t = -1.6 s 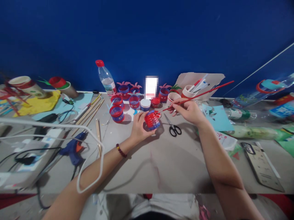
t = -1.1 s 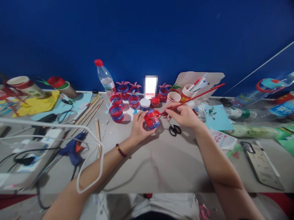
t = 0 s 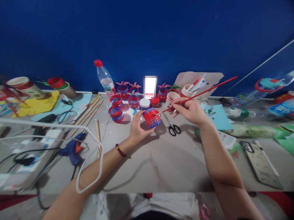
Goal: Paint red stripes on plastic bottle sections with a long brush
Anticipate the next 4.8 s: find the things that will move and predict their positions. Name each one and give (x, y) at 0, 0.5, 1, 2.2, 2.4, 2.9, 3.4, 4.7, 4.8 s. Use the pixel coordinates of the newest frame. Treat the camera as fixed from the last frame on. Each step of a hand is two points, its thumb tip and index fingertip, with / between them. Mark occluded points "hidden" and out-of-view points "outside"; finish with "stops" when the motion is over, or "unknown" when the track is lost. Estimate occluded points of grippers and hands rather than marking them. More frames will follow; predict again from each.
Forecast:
long red paintbrush: (197, 95) (206, 99) (203, 110) (198, 113) (204, 113) (204, 111) (197, 112) (201, 112) (197, 112)
right hand: (170, 106)/(171, 110) (172, 108)/(171, 112) (163, 119)/(159, 120) (167, 116)/(163, 117) (166, 118)/(163, 119) (166, 116)/(161, 117) (167, 114)/(164, 114) stops

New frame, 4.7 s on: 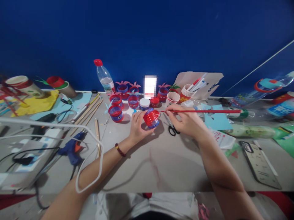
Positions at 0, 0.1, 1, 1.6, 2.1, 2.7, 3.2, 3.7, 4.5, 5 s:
long red paintbrush: (201, 111) (197, 111) (186, 119) (185, 119) (186, 116) (205, 110) (187, 113) (182, 116) (184, 112) (191, 112)
right hand: (169, 112)/(165, 113) (168, 112)/(164, 113) (160, 120)/(155, 121) (162, 118)/(158, 118) (160, 121)/(156, 122) (167, 115)/(164, 117) (159, 119)/(156, 121) (157, 120)/(153, 121) (159, 120)/(156, 122) (161, 119)/(158, 120)

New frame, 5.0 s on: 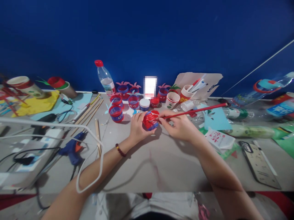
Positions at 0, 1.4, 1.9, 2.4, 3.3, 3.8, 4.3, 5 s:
long red paintbrush: (191, 112) (193, 107) (200, 102) (192, 110) (192, 108) (198, 109) stops
right hand: (161, 119)/(158, 120) (165, 116)/(161, 119) (173, 111)/(171, 116) (163, 119)/(161, 121) (167, 115)/(164, 116) (165, 117)/(163, 119) stops

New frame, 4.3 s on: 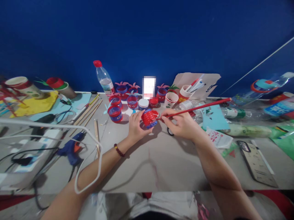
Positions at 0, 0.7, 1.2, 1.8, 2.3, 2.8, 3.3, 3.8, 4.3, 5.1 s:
long red paintbrush: (193, 109) (194, 108) (200, 109) (193, 110) (200, 108) (196, 110) (198, 107) (197, 108) (196, 103) (204, 99)
right hand: (164, 117)/(161, 119) (164, 117)/(162, 119) (165, 115)/(162, 118) (164, 116)/(161, 119) (166, 115)/(163, 117) (165, 115)/(161, 117) (165, 116)/(162, 119) (165, 114)/(163, 118) (167, 112)/(165, 117) (168, 109)/(167, 114)

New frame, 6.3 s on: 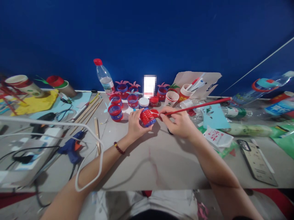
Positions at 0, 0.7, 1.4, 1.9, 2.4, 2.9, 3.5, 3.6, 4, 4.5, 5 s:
long red paintbrush: (193, 108) (189, 109) (194, 104) (190, 105) (191, 105) (192, 98) (188, 102) (192, 100) (199, 94) (191, 101) (193, 97)
right hand: (162, 115)/(160, 119) (161, 118)/(158, 121) (164, 113)/(161, 118) (163, 114)/(161, 119) (163, 113)/(161, 119) (168, 108)/(167, 114) (162, 111)/(160, 114) (164, 110)/(162, 114) (169, 105)/(171, 109) (163, 110)/(161, 113) (168, 105)/(169, 109)

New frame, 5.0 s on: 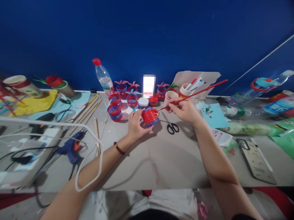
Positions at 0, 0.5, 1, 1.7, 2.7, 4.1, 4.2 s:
right hand: (167, 105)/(168, 109) (163, 108)/(162, 110) (168, 103)/(170, 107) (164, 106)/(163, 109) (169, 104)/(168, 107) stops

